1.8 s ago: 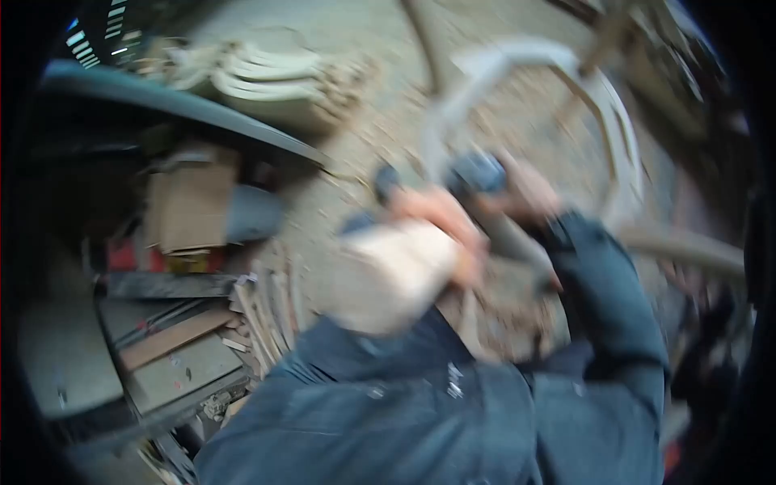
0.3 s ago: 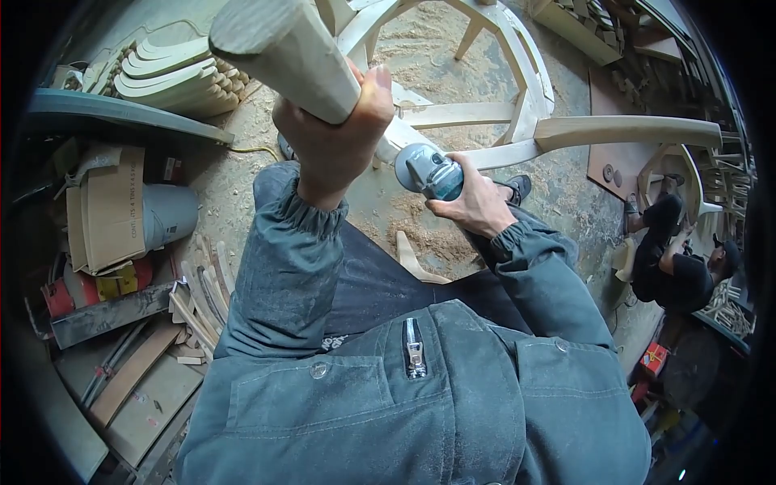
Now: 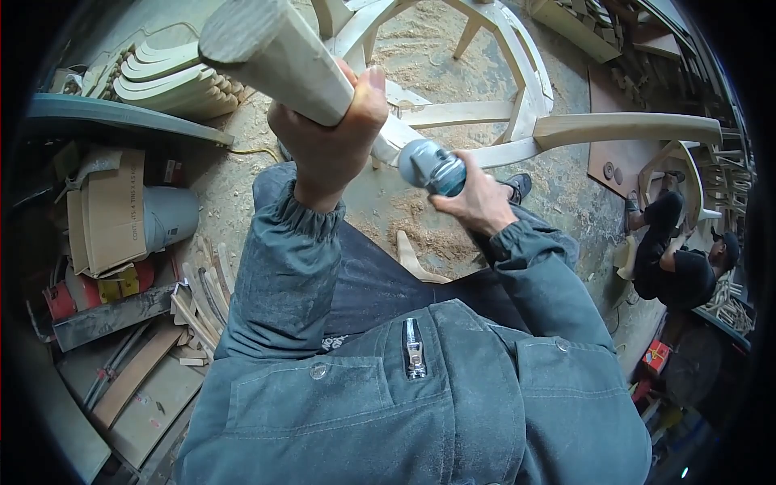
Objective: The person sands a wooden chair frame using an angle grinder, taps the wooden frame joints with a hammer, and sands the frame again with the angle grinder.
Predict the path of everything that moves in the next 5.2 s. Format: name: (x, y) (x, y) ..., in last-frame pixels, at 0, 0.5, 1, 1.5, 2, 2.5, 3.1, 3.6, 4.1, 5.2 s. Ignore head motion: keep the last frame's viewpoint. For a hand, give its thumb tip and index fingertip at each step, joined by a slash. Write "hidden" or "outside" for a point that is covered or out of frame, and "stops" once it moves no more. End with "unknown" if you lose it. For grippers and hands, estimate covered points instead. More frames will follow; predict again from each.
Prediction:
teal angle grinder: (441, 173) (442, 173) (456, 175) (537, 181) (530, 185) (531, 245) (550, 254) (553, 257) (567, 261) (576, 240)
round wooden chair frame: (436, 82) (445, 77) (494, 87) (518, 87) (527, 86) (546, 92) (521, 106) (492, 96) (492, 93) outside
left hand: (374, 77)/(358, 85) (375, 79)/(357, 83) (367, 81)/(351, 83) (369, 83)/(352, 90) (366, 79)/(348, 85) (356, 68)/(337, 78) (357, 83)/(336, 84) (378, 117)/(362, 118) (458, 215)/(454, 199) (580, 63)/(546, 25)
right hand: (438, 199)/(460, 156) (441, 197)/(461, 153) (453, 199)/(476, 159) (524, 190)/(553, 173) (517, 196)/(544, 177) (557, 226)/(536, 215) (579, 238)/(556, 225) (588, 242)/(562, 231) (603, 252)/(579, 234) (608, 231)/(586, 217)

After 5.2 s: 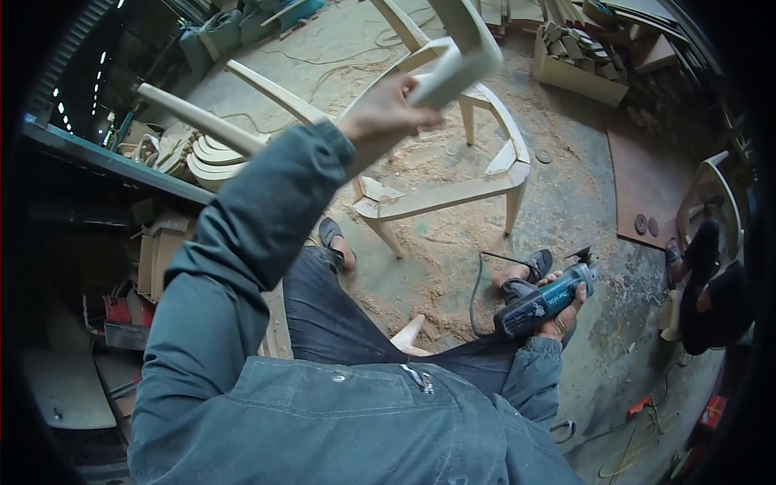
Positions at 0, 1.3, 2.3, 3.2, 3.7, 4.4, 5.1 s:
teal angle grinder: (548, 301) (536, 280) (522, 289) (555, 293) (589, 297) (591, 300) (565, 283)
round wooden chair frame: (364, 109) (255, 129) (305, 184) (356, 166) (356, 166) (356, 166) (371, 167)
round wooden chair frame: (443, 145) (443, 145) (443, 145) (443, 145) (463, 140) (577, 169) (578, 173)
left hand: (442, 123)/(426, 100) (189, 114)/(181, 122) (254, 181)/(249, 179) (427, 188)/(422, 165) (533, 162)/(525, 165) (568, 102)/(554, 72) (366, 155)/(363, 157)
right hand: (584, 284)/(562, 274) (571, 260)/(550, 252) (555, 266)/(536, 259) (595, 279)/(570, 267) (623, 296)/(601, 276) (629, 302)/(609, 278) (602, 279)/(588, 261)

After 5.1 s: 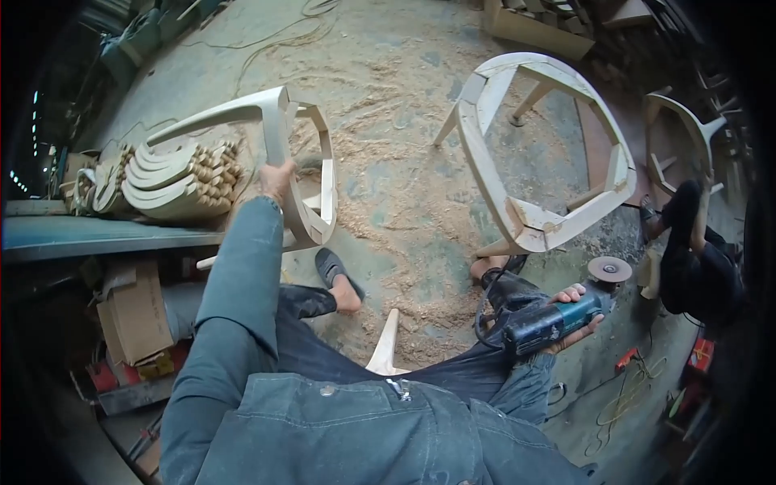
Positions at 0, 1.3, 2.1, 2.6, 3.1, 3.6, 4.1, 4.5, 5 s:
teal angle grinder: (560, 318) (567, 319) (593, 330) (595, 322) (598, 326) (577, 330) (531, 304) (517, 303) (541, 326)
round wooden chair frame: (301, 170) (299, 123) stops
round wooden chair frame: (546, 152) (546, 152) (512, 153) (501, 150) (509, 106) outside (247, 126) (279, 131) (282, 141)
left hand: (293, 162)/(290, 164) (326, 135)/(311, 112) (515, 228)/(497, 196) (614, 160)/(597, 164) (613, 50)/(605, 57) outside (172, 226)/(186, 197) (209, 213)/(232, 201) (232, 230)/(250, 212)
right hand: (602, 317)/(585, 290) (611, 318)/(589, 291) (622, 336)/(608, 310) (622, 325)/(609, 300) (627, 330)/(616, 304) (618, 333)/(603, 305) (583, 288)/(552, 263) (571, 284)/(529, 261) (589, 309)/(554, 285)

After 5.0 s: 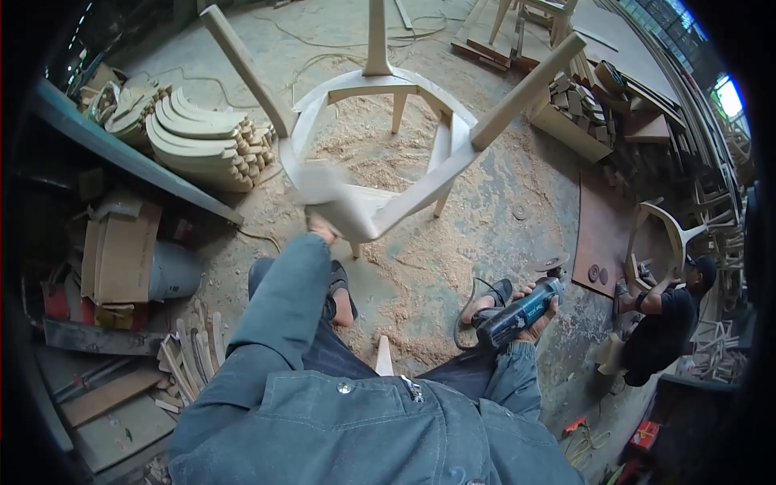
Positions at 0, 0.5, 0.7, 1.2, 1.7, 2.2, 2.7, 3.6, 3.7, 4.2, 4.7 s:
teal angle grinder: (524, 312) (522, 324) (522, 324) (538, 334) (542, 343) (538, 380) (512, 406) (439, 301) (436, 298) (425, 292) (427, 295)
round wooden chair frame: (378, 148) (390, 175) (386, 174) (417, 190) (436, 210) (428, 219) (416, 221) stops
left hand: (316, 189)/(327, 185) (351, 221)/(354, 222) (346, 223)/(353, 223) (398, 239)/(411, 243) (435, 273)/(428, 279) (307, 201)/(271, 169) (305, 187)/(302, 193) (388, 253)/(368, 229) stops
right hand: (557, 299)/(534, 286) (556, 308)/(536, 296) (559, 312)/(538, 297) (572, 328)/(554, 310) (578, 337)/(562, 320) (576, 383)/(564, 358) (552, 406)/(534, 381) (418, 319)/(455, 284) (416, 316)/(453, 282) (405, 311)/(440, 274) (410, 315)/(450, 281)

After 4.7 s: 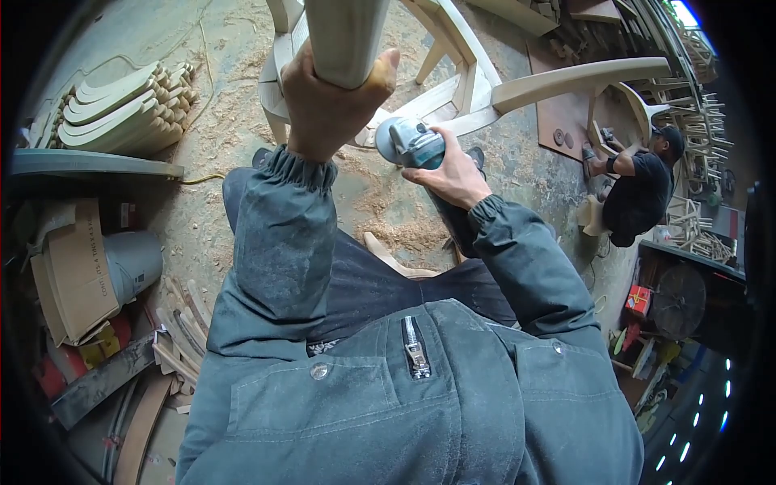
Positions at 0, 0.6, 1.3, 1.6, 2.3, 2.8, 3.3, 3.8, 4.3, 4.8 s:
teal angle grinder: (422, 148) (413, 151) (418, 154) (421, 134) (394, 78) (321, 57) (383, 48) (472, 134) (494, 192) (503, 198)
round wooden chair frame: (390, 63) (385, 60) (386, 59) (408, 59) (412, 36) (395, 32) (401, 37) (411, 43) (427, 47) (415, 41)
left hand: (393, 61)/(362, 48) (392, 59)/(360, 50) (387, 61)/(356, 51) (381, 57)/(357, 59) (384, 58)/(354, 46) (391, 66)/(350, 52) (371, 69)/(341, 61) (385, 58)/(355, 56) (309, 24)/(292, 25) (586, 89)/(567, 30)
right hand: (411, 172)/(442, 129) (400, 177)/(426, 132) (403, 181)/(435, 136) (410, 160)/(437, 119) (405, 97)/(403, 64) (335, 75)/(328, 45) (381, 66)/(399, 38) (460, 118)/(474, 100) (502, 178)/(504, 162) (527, 176)/(514, 169)

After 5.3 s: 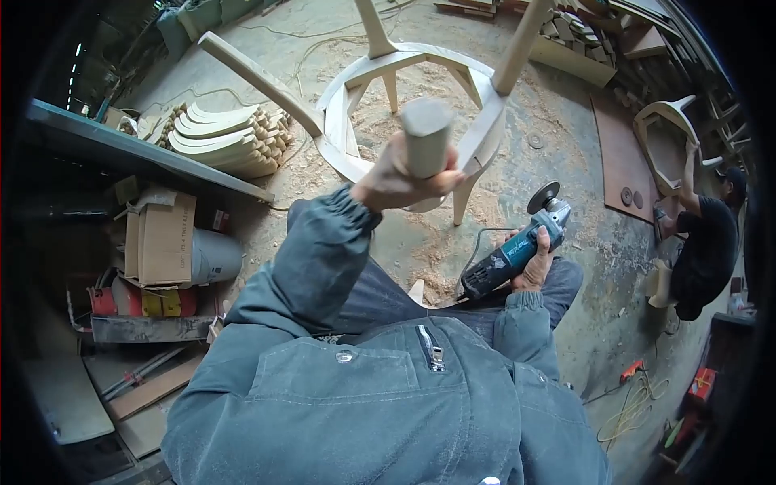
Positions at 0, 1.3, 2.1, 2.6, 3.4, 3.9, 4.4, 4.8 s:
teal angle grinder: (517, 252) (406, 189) (401, 177) (347, 171) (492, 226) (510, 233) stops
round wooden chair frame: (410, 124) (338, 113) (343, 107) (363, 113) (398, 125) (407, 102) (418, 79) (401, 75)
left hand: (459, 181)/(448, 173) (324, 185)/(297, 180) (323, 189)/(295, 183) unknown
right hand: (539, 229)/(536, 225) (411, 208)/(420, 170) (408, 198)/(408, 160) (359, 187)/(350, 155) (489, 202)/(508, 199) (516, 209)/(525, 210) (512, 205)/(523, 210) (520, 206)/(526, 207)

